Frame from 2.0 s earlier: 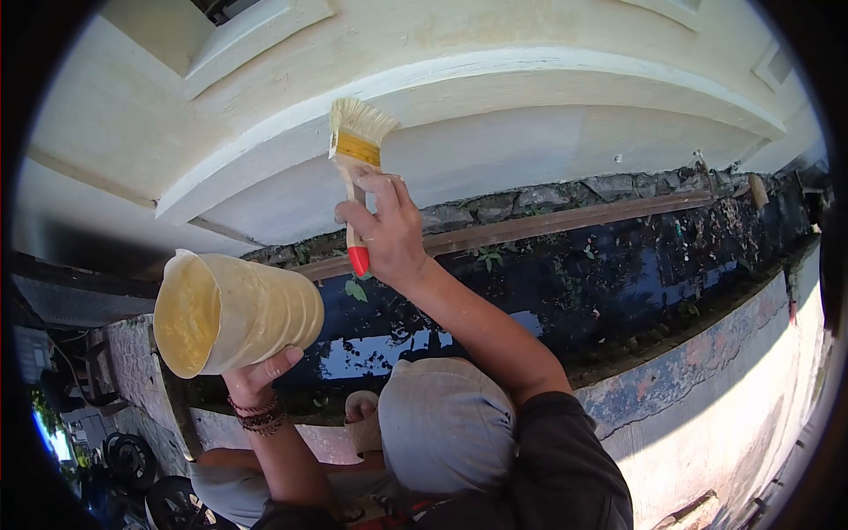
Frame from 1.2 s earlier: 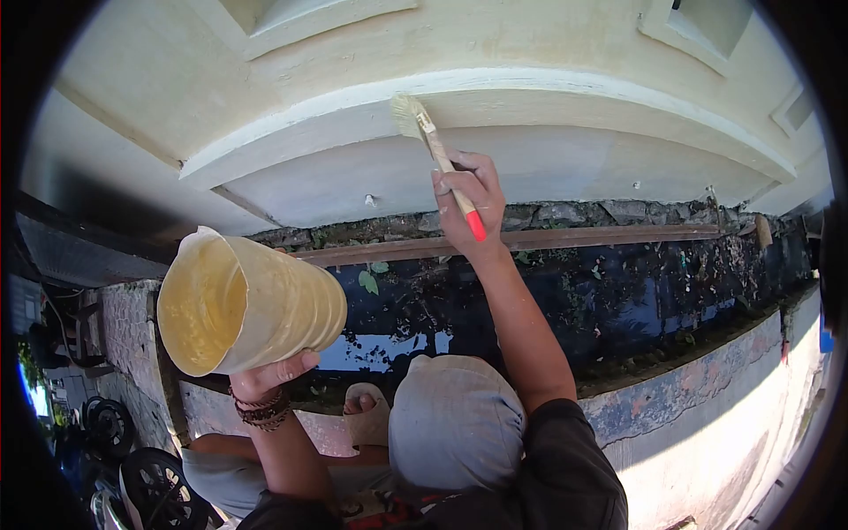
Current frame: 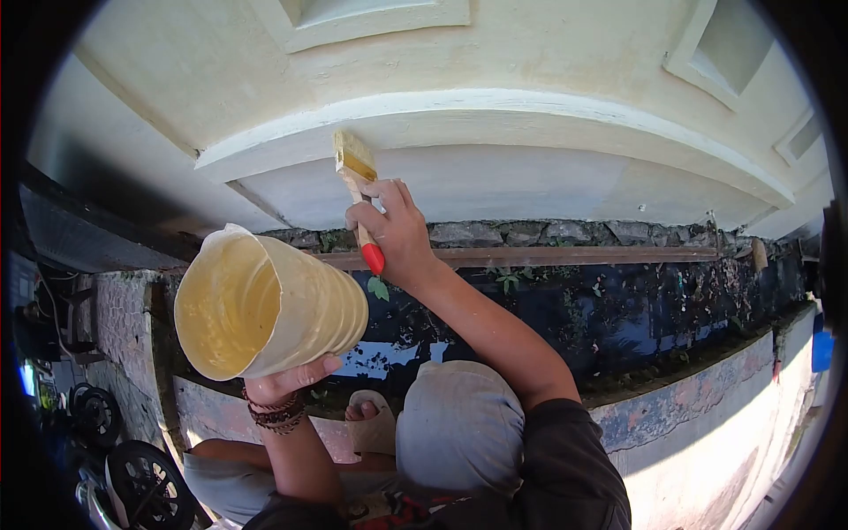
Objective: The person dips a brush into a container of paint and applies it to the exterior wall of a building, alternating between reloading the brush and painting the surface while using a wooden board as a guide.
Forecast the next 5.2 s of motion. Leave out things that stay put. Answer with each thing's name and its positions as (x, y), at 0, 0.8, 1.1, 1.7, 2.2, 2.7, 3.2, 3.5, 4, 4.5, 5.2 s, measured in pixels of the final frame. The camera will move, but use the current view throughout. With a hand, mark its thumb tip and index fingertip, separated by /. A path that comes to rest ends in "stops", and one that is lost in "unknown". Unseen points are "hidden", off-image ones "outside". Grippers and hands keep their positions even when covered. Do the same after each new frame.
wooden paintbrush with red tip: (358, 192) (503, 190) (607, 167) (680, 199) (583, 247) (648, 139) (556, 201) (532, 204) (506, 215) (522, 208) (546, 218)
cut plastic bottle paint container: (268, 305) (279, 292) (316, 288) (342, 259) (460, 189) (520, 205) (493, 211) (481, 218) (476, 223) (486, 226) (488, 202)
left hand: (337, 364)/(276, 263) (351, 360)/(288, 245) (381, 361)/(319, 243) (406, 346)/(350, 230) (512, 265)/(466, 184) (531, 234)/(487, 182) (508, 227)/(453, 183) (506, 224)/(429, 184) (496, 218)/(426, 191) (511, 223)/(441, 175) (516, 247)/(464, 174)
right hand: (370, 218)/(360, 213) (488, 215)/(494, 218) (580, 184)/(589, 179) (660, 200)/(668, 204) (583, 256)/(590, 248) (681, 78)/(652, 100) (524, 200)/(556, 175) (501, 221)/(528, 190) (493, 223)/(511, 196) (523, 230)/(515, 198) (571, 227)/(540, 201)

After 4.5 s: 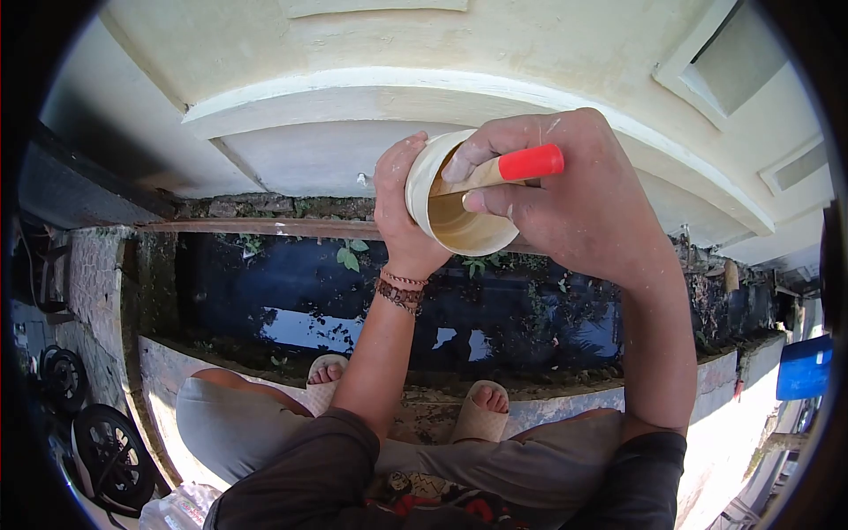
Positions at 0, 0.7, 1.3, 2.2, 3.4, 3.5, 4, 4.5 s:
wooden paintbrush with red tip: (485, 175) (505, 182) (509, 168) (595, 121) (578, 296) (581, 275) (603, 197) (604, 197)
cut plastic bottle paint container: (453, 196) (458, 173) (455, 183) (467, 190) outside outside outside outside
left hand: (478, 198)/(416, 143) (480, 219)/(438, 145) (461, 225)/(426, 155) (479, 237)/(447, 162) outside outside outside outside
right hand: (484, 195)/(480, 165) (529, 196)/(499, 163) (503, 190)/(504, 158) (641, 112)/(642, 95) (583, 310)/(586, 306) (584, 289)/(589, 285) (603, 205)/(605, 203) (603, 203)/(606, 204)

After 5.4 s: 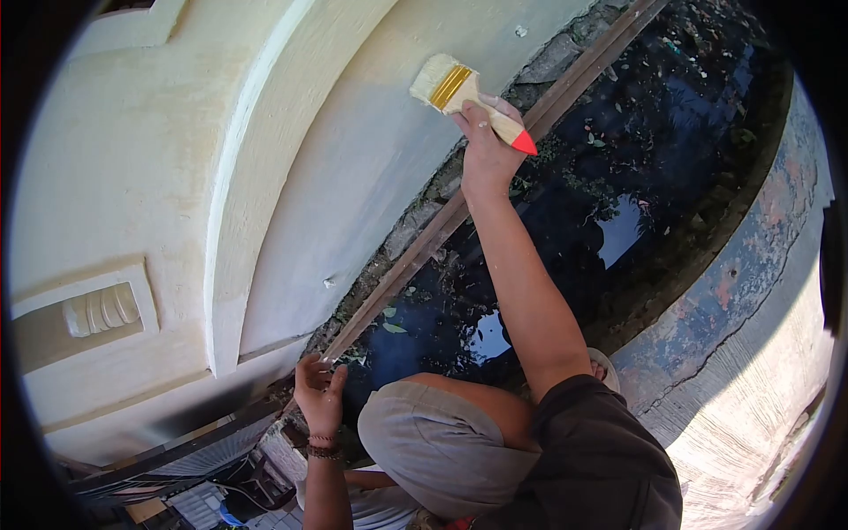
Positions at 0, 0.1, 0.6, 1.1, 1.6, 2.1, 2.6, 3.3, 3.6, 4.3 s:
wooden paintbrush with red tip: (470, 101) (434, 82) (438, 96) (478, 103) (456, 112) (465, 108) (482, 122) (400, 90) (465, 124) (383, 128)
left hand: (345, 369)/(321, 356) (369, 364)/(348, 351) (428, 302)/(402, 275) (442, 264)/(423, 225) (434, 257)/(429, 215) (434, 259)/(430, 217) (434, 258)/(432, 219) (433, 266)/(432, 231) (433, 258)/(430, 220) (437, 261)/(430, 238)
right hand: (469, 102)/(485, 95) (441, 97)/(458, 84) (424, 101)/(431, 92) (468, 106)/(475, 97) (453, 121)/(461, 116) (453, 112)/(463, 105) (468, 119)/(479, 108) (397, 105)/(405, 96) (455, 132)/(463, 125) (389, 147)/(399, 134)

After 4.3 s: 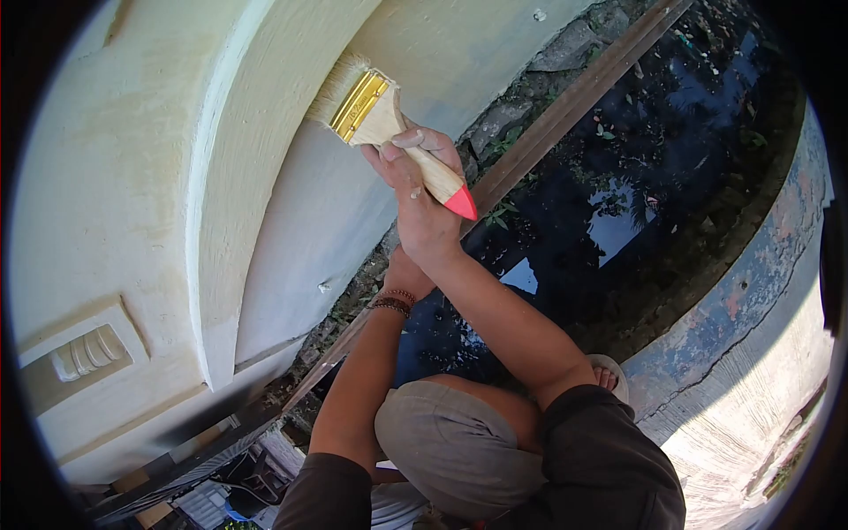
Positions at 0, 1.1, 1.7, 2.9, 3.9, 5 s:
wooden paintbrush with red tip: (390, 130) (406, 122) (476, 129) (438, 123) (463, 122) (416, 144)
left hand: (442, 266)/(434, 241) (437, 270)/(438, 233) (439, 265)/(433, 221) (435, 264)/(431, 225) (439, 264)/(433, 222) (433, 251)/(427, 223)
right hand: (399, 154)/(410, 137) (389, 144)/(406, 126) (461, 130)/(474, 123) (435, 138)/(447, 128) (456, 117)/(465, 115) (413, 161)/(420, 152)

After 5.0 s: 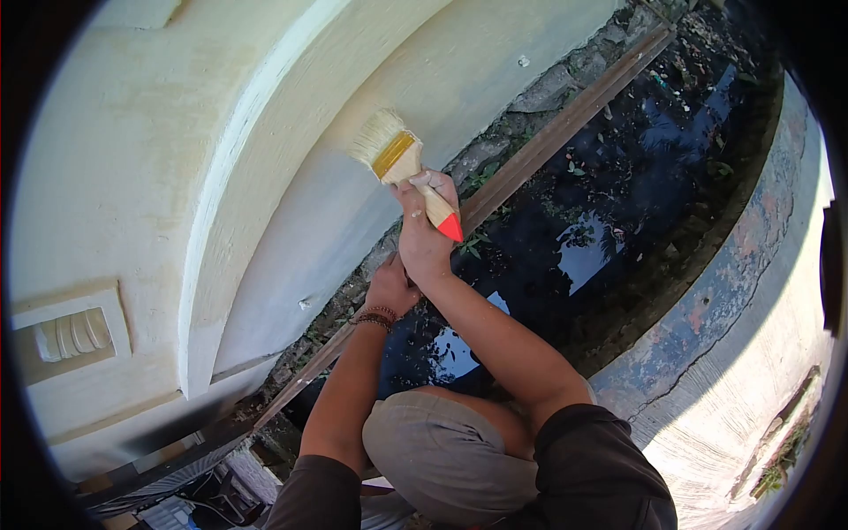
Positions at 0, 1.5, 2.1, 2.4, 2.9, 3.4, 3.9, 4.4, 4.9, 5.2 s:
wooden paintbrush with red tip: (409, 172) (87, 457) hidden hidden hidden hidden outside (179, 516) outside outside
cut plastic bottle paint container: (72, 335) (72, 335) (92, 330) (93, 350) (150, 465) (197, 475) (233, 462) (218, 465) (218, 471) (232, 481)
left hand: (412, 273)/(407, 247) (161, 353)/(171, 355) (65, 328)/(55, 353) (59, 344)/(53, 368) (182, 486)/(129, 467) (247, 505)/(159, 482) (277, 475)/(187, 479) (254, 469)/(177, 485) (259, 478)/(174, 488) (272, 482)/(182, 500)

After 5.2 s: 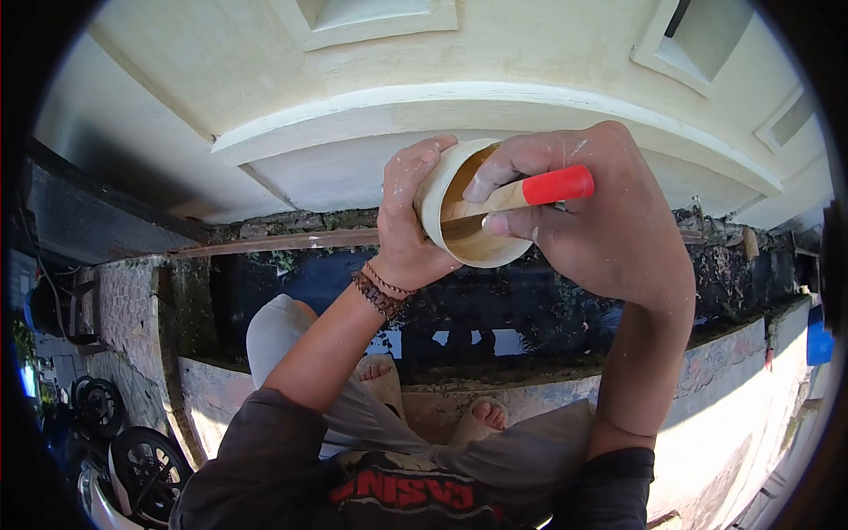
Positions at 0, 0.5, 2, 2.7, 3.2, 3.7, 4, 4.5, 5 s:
wooden paintbrush with red tip: (504, 199) (483, 181) (615, 98) (564, 274) (537, 194) (527, 170) (524, 172) (538, 184) (555, 178)
cut plastic bottle paint container: (470, 203) (456, 159) outside outside outside stops
left hand: (500, 234)/(433, 154) (478, 217)/(424, 110) outside outside (421, 246)/(435, 217) (406, 243)/(425, 227) (410, 246)/(426, 226) (418, 244)/(435, 221) (417, 244)/(434, 222)
right hand: (505, 222)/(496, 195) (503, 212)/(488, 175) (652, 110)/(633, 97) (571, 292)/(572, 289) (538, 208)/(543, 206) (524, 182)/(528, 178) (521, 184)/(530, 182) (537, 192)/(542, 193) (560, 187)/(561, 188)

